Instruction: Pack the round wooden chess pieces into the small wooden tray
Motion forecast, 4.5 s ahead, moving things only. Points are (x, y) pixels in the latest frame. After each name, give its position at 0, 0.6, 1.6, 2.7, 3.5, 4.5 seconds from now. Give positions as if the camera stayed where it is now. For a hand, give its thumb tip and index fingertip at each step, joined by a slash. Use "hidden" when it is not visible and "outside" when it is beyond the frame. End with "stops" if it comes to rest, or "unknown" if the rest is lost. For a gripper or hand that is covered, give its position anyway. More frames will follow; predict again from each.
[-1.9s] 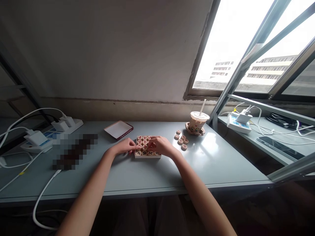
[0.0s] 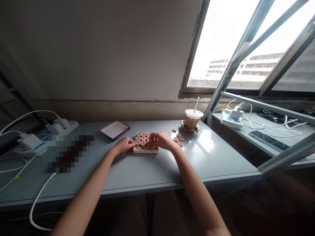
round wooden chess piece: (180, 144) hidden (155, 138) (155, 143) stops
round wooden chess piece: (174, 130) (174, 130) (174, 130) hidden (136, 147) (137, 148)
right hand: (150, 144)/(152, 141) (169, 140)/(169, 136) (155, 144)/(152, 140) (173, 134)/(171, 131) (137, 150)/(136, 147) (174, 139)/(178, 135)

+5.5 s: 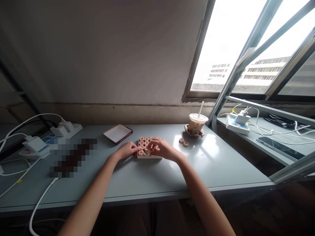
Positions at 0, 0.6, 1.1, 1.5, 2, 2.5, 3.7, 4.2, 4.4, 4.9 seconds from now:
round wooden chess piece: (182, 141) (182, 141) (182, 141) (182, 141) (179, 141) (151, 151) stops
round wooden chess piece: (186, 144) (186, 144) (186, 144) (186, 144) (186, 144) (186, 144) (161, 147) (159, 152) stops
right hand: (150, 153)/(149, 150) (150, 153)/(150, 154) (153, 148)/(161, 154) (156, 144)/(162, 150) (180, 142)/(177, 143) (154, 156)/(150, 152) (162, 150)/(161, 147) (159, 155)/(156, 151) (157, 154)/(156, 151) (152, 148)/(156, 152)

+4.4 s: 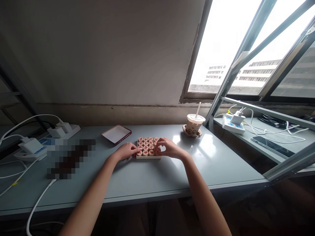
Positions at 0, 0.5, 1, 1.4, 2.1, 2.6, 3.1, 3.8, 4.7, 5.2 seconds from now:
printed cardboard box lid: (117, 134) (117, 134) (117, 134) (116, 134) (136, 125) (147, 137) (149, 146) stops
left hand: (143, 149)/(133, 156) (143, 149)/(133, 157) (142, 149)/(132, 156) (129, 137)/(128, 134) (127, 135)/(129, 135) (134, 134)/(132, 145) (140, 145)/(136, 150) (142, 145)/(141, 138) (140, 144)/(140, 136) (141, 142)/(138, 139)
right hand: (156, 154)/(155, 151) (151, 148)/(155, 153) (151, 148)/(155, 155) (152, 145)/(155, 153) (161, 132)/(163, 121) (157, 137)/(160, 129) (158, 143)/(162, 133) (158, 147)/(155, 139) (155, 145)/(157, 137) (157, 144)/(153, 145)

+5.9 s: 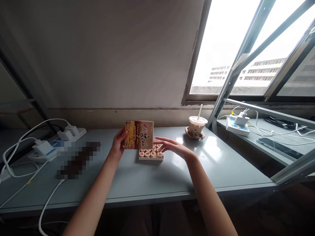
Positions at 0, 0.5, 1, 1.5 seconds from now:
printed cardboard box lid: (138, 135) (118, 140) stops
left hand: (129, 132)/(128, 126) (131, 140)/(134, 135) (140, 144)/(142, 144) (141, 144)/(142, 147)

